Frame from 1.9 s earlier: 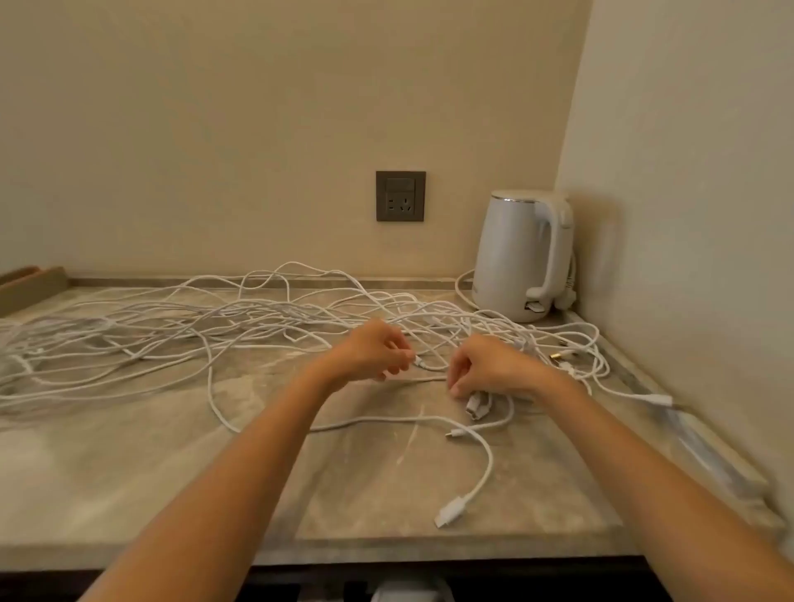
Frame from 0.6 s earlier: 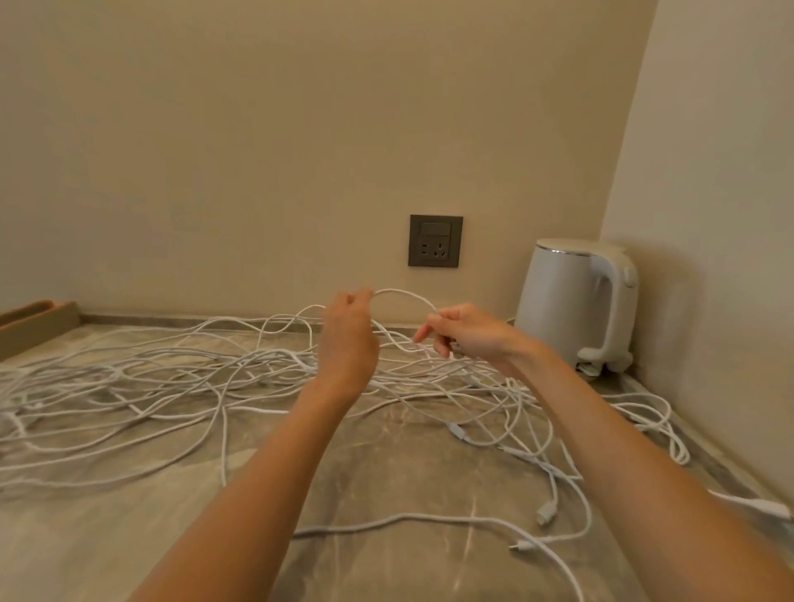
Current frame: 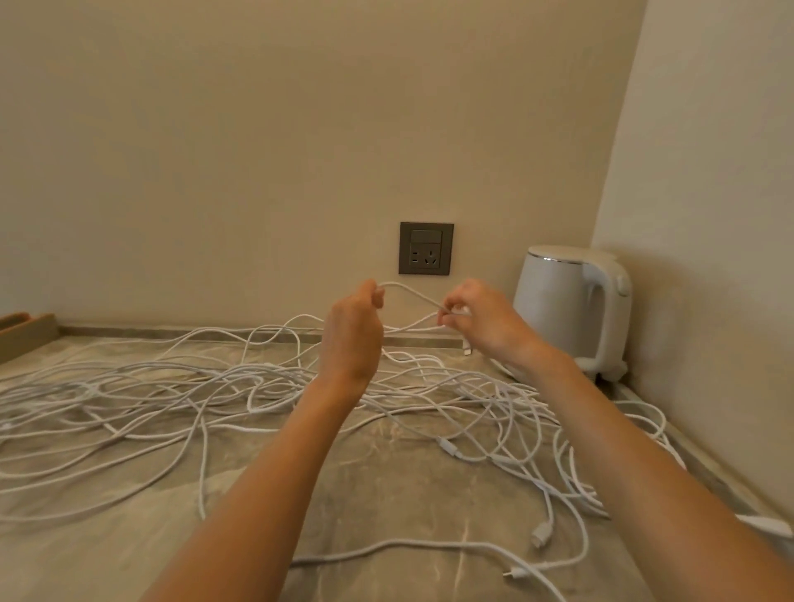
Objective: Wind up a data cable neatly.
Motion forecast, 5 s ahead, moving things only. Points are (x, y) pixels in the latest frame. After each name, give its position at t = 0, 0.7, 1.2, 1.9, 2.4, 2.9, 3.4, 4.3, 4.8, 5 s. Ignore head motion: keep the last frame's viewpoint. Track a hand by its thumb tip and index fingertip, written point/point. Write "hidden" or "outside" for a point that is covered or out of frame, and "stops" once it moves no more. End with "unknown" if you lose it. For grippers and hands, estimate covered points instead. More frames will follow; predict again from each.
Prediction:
white data cable: (403, 287) (415, 285) (484, 288) (432, 289) (441, 340) (428, 324) (430, 311) (430, 321) (429, 290) (434, 328)
left hand: (374, 285)/(381, 296) (361, 281)/(384, 280) (466, 318)/(465, 333) (401, 308)/(412, 327) (432, 366)/(420, 396) (418, 295)/(411, 309) (413, 296)/(412, 324) (418, 303)/(412, 325) (413, 291)/(412, 318) (417, 332)/(429, 347)
right hand: (434, 317)/(435, 327) (449, 333)/(449, 338) (510, 272)/(512, 303) (449, 238)/(437, 315) (489, 256)/(449, 295) (443, 264)/(415, 337) (458, 249)/(446, 295) (439, 263)/(417, 339) (451, 254)/(436, 300) (482, 257)/(449, 279)

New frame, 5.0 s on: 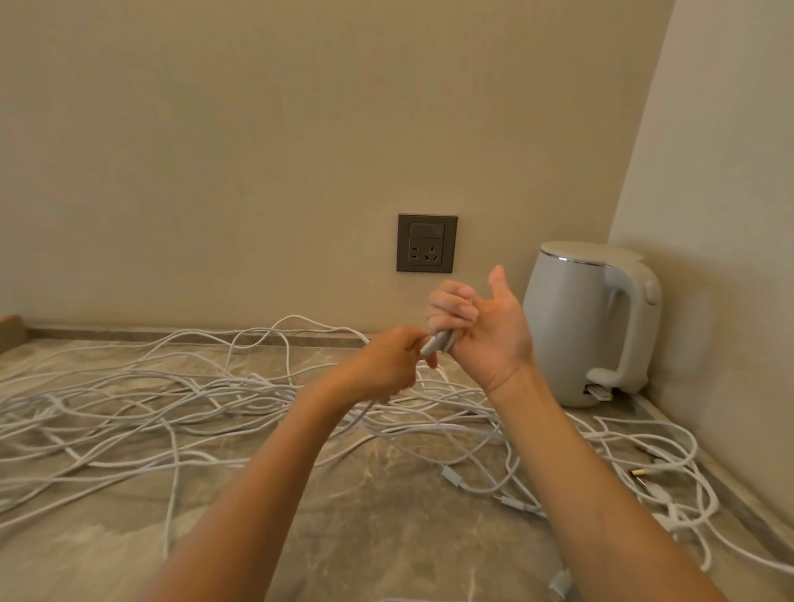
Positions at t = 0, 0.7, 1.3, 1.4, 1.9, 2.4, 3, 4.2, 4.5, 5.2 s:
white data cable: (437, 343) (446, 337) (441, 336) (445, 321) (462, 318) (451, 332) (443, 329) (447, 339) (410, 298) (414, 298)
left hand: (418, 344)/(431, 363) (437, 344)/(429, 368) (420, 304)/(411, 333) (416, 313)/(413, 342) (452, 365)/(444, 398) (433, 324)/(420, 342) (428, 295)/(431, 326) (442, 321)/(428, 342) (392, 276)/(394, 299) (368, 254)/(379, 276)
right hand: (492, 260)/(455, 290) (458, 275)/(425, 352) (450, 268)/(453, 336) (466, 260)/(455, 316) (506, 260)/(461, 284) (459, 268)/(435, 356) (452, 261)/(461, 334) (479, 275)/(466, 324) (435, 269)/(411, 295) (435, 280)/(423, 307)

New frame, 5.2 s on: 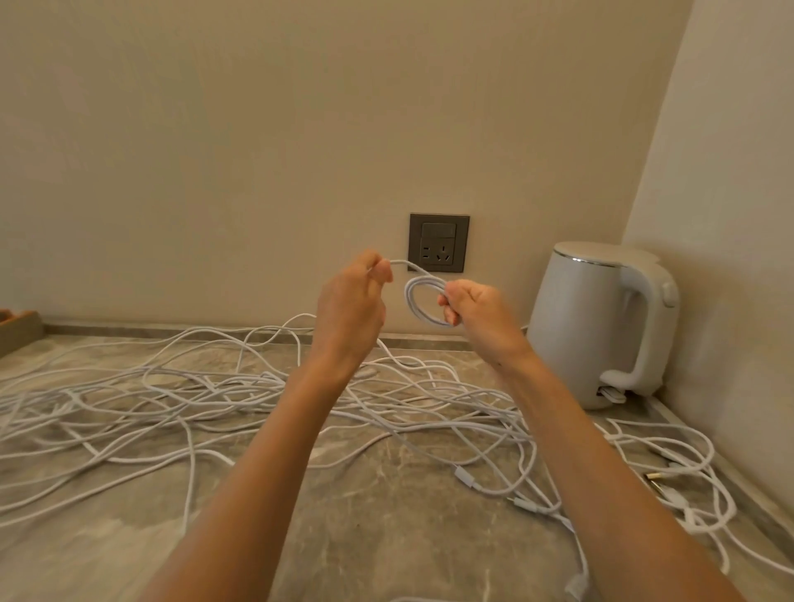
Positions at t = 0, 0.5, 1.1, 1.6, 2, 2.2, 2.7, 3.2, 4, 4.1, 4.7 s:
white data cable: (428, 298) (461, 292) (466, 286) (430, 365) (428, 376) (436, 342) (460, 295) (452, 300) (441, 326) (440, 323) (432, 317)
left hand: (382, 254)/(393, 276) (451, 286)/(457, 317) (430, 337)/(430, 362) (400, 338)/(402, 349) (420, 318)/(412, 329) (426, 290)/(416, 312) (453, 313)/(453, 338) (451, 320)/(453, 296) (430, 337)/(429, 303) (434, 330)/(428, 298) (427, 315)/(427, 310)
right hand: (449, 280)/(437, 307) (479, 279)/(468, 305) (486, 268)/(486, 271) (429, 339)/(437, 353) (427, 359)/(430, 371) (432, 332)/(430, 344) (472, 288)/(472, 287) (465, 294)/(444, 294) (454, 311)/(433, 319) (453, 308)/(437, 315) (446, 295)/(433, 312)

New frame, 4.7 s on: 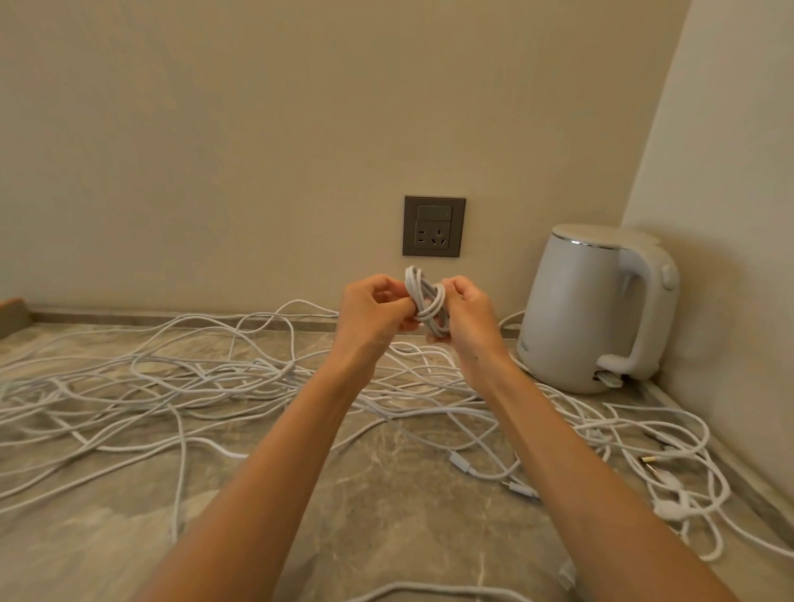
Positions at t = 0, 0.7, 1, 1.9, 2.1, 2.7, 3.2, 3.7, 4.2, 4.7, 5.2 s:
white data cable: (427, 302) (435, 312) (440, 317) (438, 337) (440, 330) (445, 324) (450, 319) (459, 318) (458, 311) (453, 308) (451, 309)
left hand: (422, 300)/(422, 294) (427, 311)/(428, 294) (424, 336)/(417, 317) (427, 300)/(431, 296) (425, 300)/(431, 300) (437, 325)/(439, 307) (431, 327)/(440, 321) (443, 310)/(452, 308) (445, 310)/(439, 326) (440, 290)/(441, 277) (445, 315)/(445, 302)
right hand: (442, 279)/(428, 297) (428, 312)/(420, 312) (426, 322)/(423, 322) (420, 332)/(417, 338) (419, 325)/(417, 336) (431, 336)/(429, 330) (430, 326)/(430, 329) (437, 325)/(435, 329) (442, 320)/(444, 319) (435, 306)/(433, 310) (439, 310)/(436, 308)

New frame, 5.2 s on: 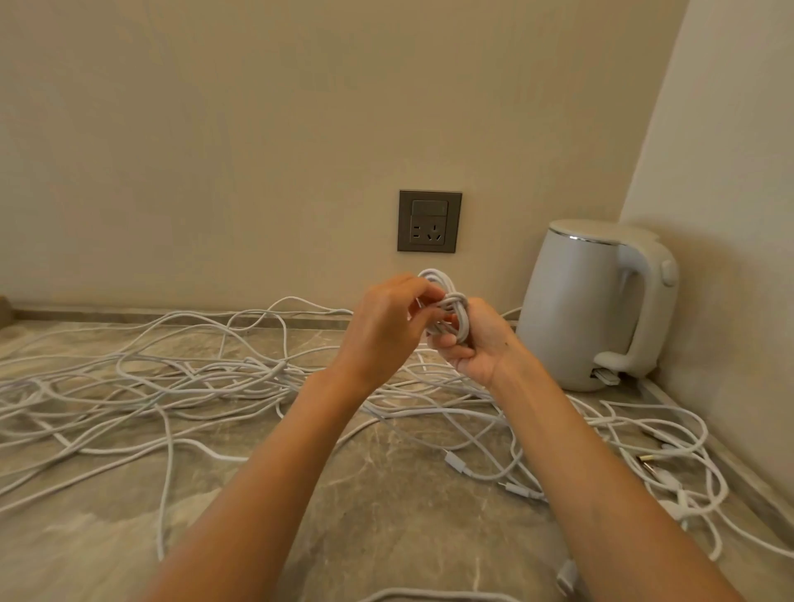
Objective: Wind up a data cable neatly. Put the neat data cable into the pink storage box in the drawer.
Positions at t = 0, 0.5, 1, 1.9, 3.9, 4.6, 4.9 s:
white data cable: (447, 305) (449, 305) (424, 297) (248, 352) hidden outside outside
left hand: (440, 312)/(440, 299) (446, 290)/(442, 313) (396, 278)/(416, 291) (214, 328)/(228, 325) unknown
right hand: (434, 307)/(431, 305) (434, 294)/(435, 303) (430, 281)/(417, 290) (261, 346)/(261, 336) outside outside outside

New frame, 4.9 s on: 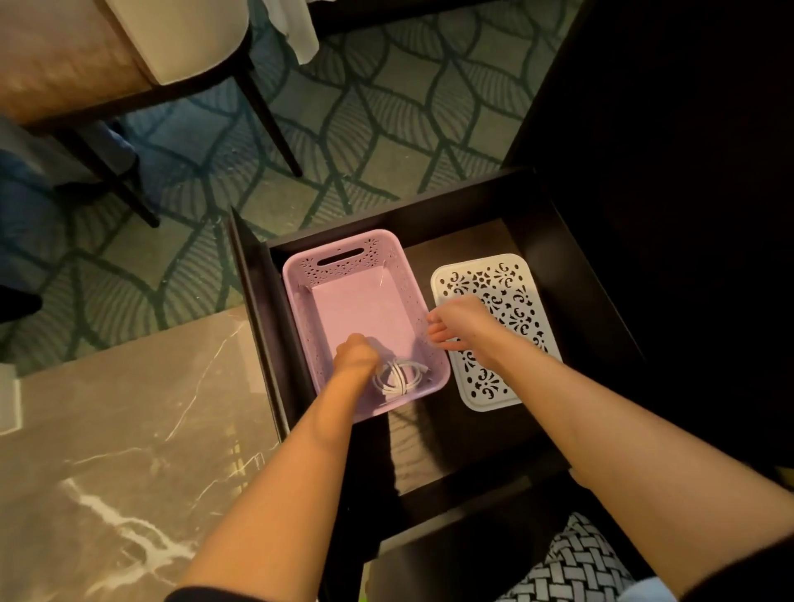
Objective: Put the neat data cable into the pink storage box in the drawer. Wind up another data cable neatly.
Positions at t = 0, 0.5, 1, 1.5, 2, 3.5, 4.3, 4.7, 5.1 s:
left hand: (383, 368)/(374, 368) (527, 126)/(539, 136) unknown
right hand: (436, 317)/(429, 320) (682, 150)/(662, 154) unknown

